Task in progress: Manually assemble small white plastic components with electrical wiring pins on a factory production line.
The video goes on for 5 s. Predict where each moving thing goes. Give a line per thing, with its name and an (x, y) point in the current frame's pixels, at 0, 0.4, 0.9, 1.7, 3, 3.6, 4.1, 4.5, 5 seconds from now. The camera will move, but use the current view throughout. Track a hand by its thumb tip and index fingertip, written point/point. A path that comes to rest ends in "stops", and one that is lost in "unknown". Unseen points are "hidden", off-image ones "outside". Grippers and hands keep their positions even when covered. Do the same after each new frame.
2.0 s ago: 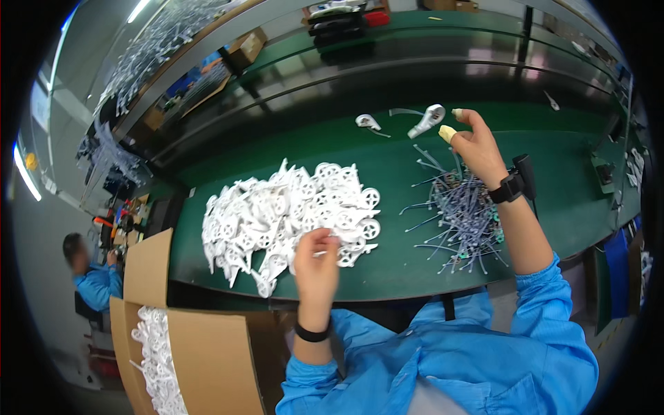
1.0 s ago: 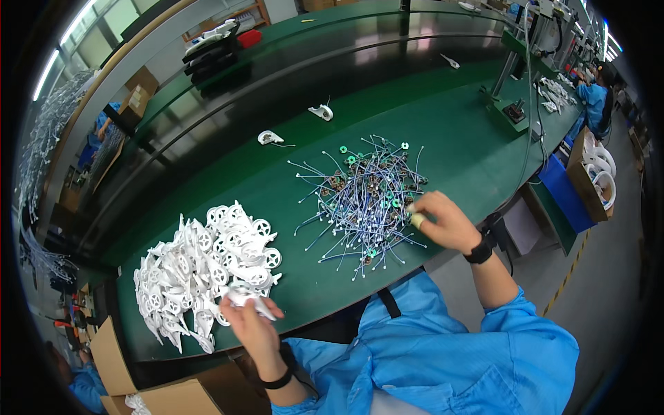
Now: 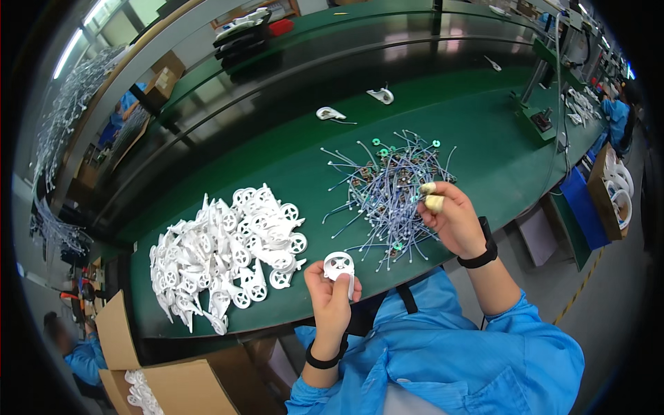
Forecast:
white plastic housing: (339, 268) (323, 271) (323, 272) (347, 274) (361, 278) (363, 270) (358, 273) (348, 273) (335, 268)
small stator with blue wires: (423, 198) (411, 235) (381, 269) (355, 272) (366, 275) (369, 270) (364, 272) (351, 267) (337, 268)
left hand: (344, 275)/(328, 261) (342, 281)/(327, 257) (346, 280)/(335, 259) (356, 286)/(343, 263) (362, 287)/(360, 265) (366, 281)/(363, 259) (373, 285)/(359, 262) (339, 275)/(361, 277) (349, 275)/(363, 273)
right hand: (431, 198)/(424, 182) (415, 245)/(418, 225) (391, 279)/(392, 264) (365, 278)/(360, 265) (378, 275)/(366, 268) (384, 269)/(378, 263) (378, 275)/(371, 266) (374, 267)/(360, 253) (366, 267)/(355, 257)

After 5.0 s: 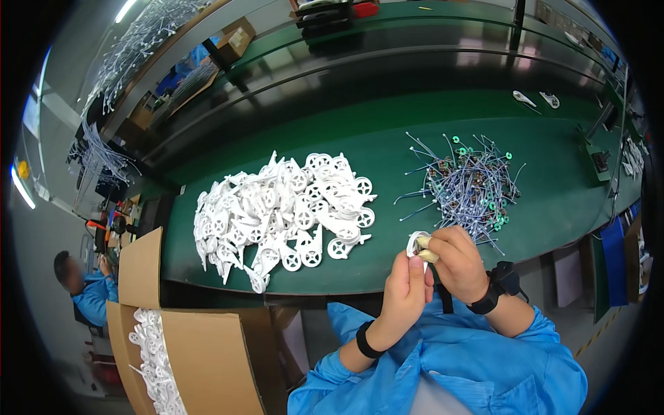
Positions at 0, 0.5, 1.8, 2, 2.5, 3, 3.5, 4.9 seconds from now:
white plastic housing: (415, 246) (380, 244) (536, 94) stops
small stator with blue wires: (418, 246) (383, 244) (544, 97) (544, 97) (544, 97) (544, 97) (544, 97) hidden
white plastic housing: hidden hidden (255, 273) (247, 278) (277, 291) (359, 279) (397, 262) (420, 260)
small stator with blue wires: hidden hidden hidden hidden (503, 201) (509, 201) (538, 186) (427, 263)
left hand: (416, 258)/(426, 260) (398, 258)/(383, 239) (267, 276)/(246, 270) (260, 281)/(240, 274) (271, 306)/(279, 275) (343, 268)/(383, 263) (393, 255)/(413, 249) (429, 277)/(419, 238)
right hand: (432, 255)/(427, 242) (401, 247)/(399, 240) (533, 167)/(533, 157) (525, 161)/(524, 155) (514, 207)/(511, 200) (518, 207)/(517, 200) (546, 192)/(547, 179) (442, 267)/(442, 253)

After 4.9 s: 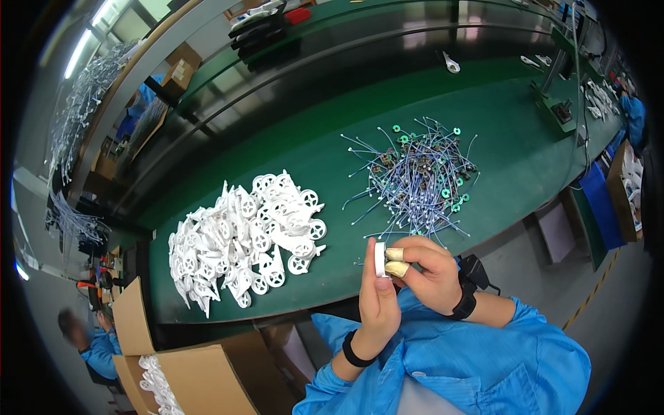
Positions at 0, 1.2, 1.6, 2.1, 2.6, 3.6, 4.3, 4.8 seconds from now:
white plastic housing: (380, 259) (366, 266) (368, 266) (343, 260) (359, 98) (396, 64) stops
small stator with blue wires: (387, 261) (367, 258) (367, 258) (341, 255) (358, 99) (401, 66) stops
white plastic housing: hidden hidden hidden hidden (290, 229) (375, 260) (339, 267) (344, 267)
small stator with blue wires: hidden hidden hidden hidden hidden (476, 121) (413, 250) (408, 252)
left hand: (380, 281)/(368, 240) (337, 262)/(381, 252) (345, 267)/(379, 261) (339, 262)/(364, 252) (303, 233)/(274, 220) (372, 268)/(375, 248) (306, 270)/(332, 241) (312, 271)/(335, 241)
right hand: (396, 266)/(391, 252) (401, 254)/(392, 236) (387, 266)/(377, 259) (365, 261)/(363, 246) (438, 137)/(441, 120) (473, 128)/(475, 125) (418, 258)/(413, 236) (413, 263)/(409, 243)

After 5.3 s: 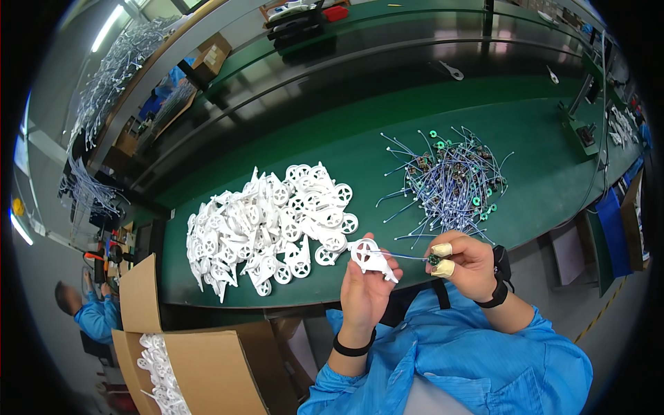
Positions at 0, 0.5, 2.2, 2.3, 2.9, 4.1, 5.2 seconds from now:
white plastic housing: (371, 258) (374, 257) (397, 262) (399, 262) (402, 265) (390, 269) (362, 263)
small stator with blue wires: (434, 259) (434, 259) (412, 264) (412, 264) (416, 264) (396, 260) (346, 261)
left hand: (348, 264)/(367, 237) (346, 261)/(368, 236) (385, 278)/(382, 243) (384, 278)/(381, 243) (388, 279)/(392, 245) (354, 264)/(400, 249) (357, 262)/(386, 260)
right hand: (438, 269)/(436, 251) (435, 270)/(433, 254) (406, 274)/(408, 260) (407, 274)/(409, 260) (414, 274)/(408, 261) (416, 263)/(408, 248) (381, 260)/(378, 240)

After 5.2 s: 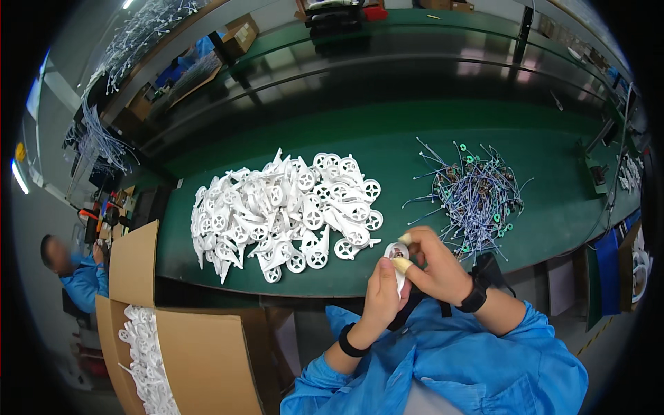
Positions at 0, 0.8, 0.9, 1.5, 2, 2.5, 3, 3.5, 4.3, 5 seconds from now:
white plastic housing: (397, 259) (476, 89) stops
small stator with blue wires: (397, 253) (476, 93) stops
white plastic housing: hidden (344, 199) (348, 202) (395, 259) (401, 265) (399, 262) (433, 251) (426, 250) (441, 257) (434, 255)
small stator with blue wires: hidden hidden hidden hidden (465, 137) (554, 145) (523, 225) (502, 239) (459, 255) (443, 256)
left hand: (382, 259)/(408, 262) (347, 214)/(347, 198) (348, 210)/(345, 199) (380, 256)/(371, 254) (391, 262)/(382, 261) (375, 254)/(393, 247) (403, 252)/(418, 234) (396, 253)/(412, 235) (428, 275)/(420, 243) (428, 273)/(417, 243)
right hand: (406, 260)/(407, 240) (531, 172)/(528, 168) (535, 195)/(533, 188) (507, 157)/(507, 151) (459, 148)/(463, 139) (547, 153)/(546, 139) (499, 243)/(503, 222) (479, 258)/(485, 240) (443, 271)/(443, 257) (437, 264)/(435, 252)

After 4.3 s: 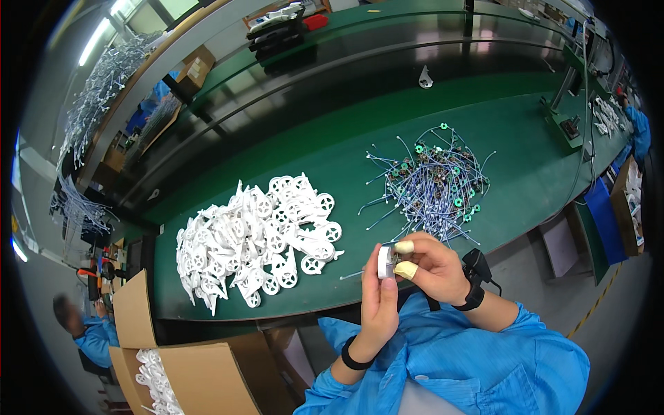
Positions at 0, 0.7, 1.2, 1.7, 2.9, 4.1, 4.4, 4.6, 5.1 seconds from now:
white plastic housing: (385, 262) (377, 262) (379, 262) (375, 257) (399, 110) (421, 100) stops
small stator with blue wires: (393, 260) (382, 263) (385, 261) (375, 249) (399, 106) (425, 102) stops
white plastic housing: hidden hidden hidden hidden (307, 238) (373, 282) (371, 287) (364, 280) (365, 277)
small stator with blue wires: hidden hidden hidden hidden hidden (453, 215) (438, 240) (438, 252) (421, 278)
left hand: (388, 278)/(376, 247) (387, 276)/(373, 248) (387, 272)/(380, 252) (349, 258)/(386, 256) (324, 261)/(318, 245) (368, 266)/(373, 261) (371, 270)/(368, 267) (358, 269)/(363, 263) (343, 271)/(363, 253)
right hand: (402, 272)/(397, 259) (396, 266)/(390, 255) (398, 267)/(392, 257) (408, 253)/(402, 235) (433, 95)/(433, 90) (457, 225)/(454, 205) (442, 251)/(441, 230) (439, 261)/(441, 242) (418, 293)/(424, 272)

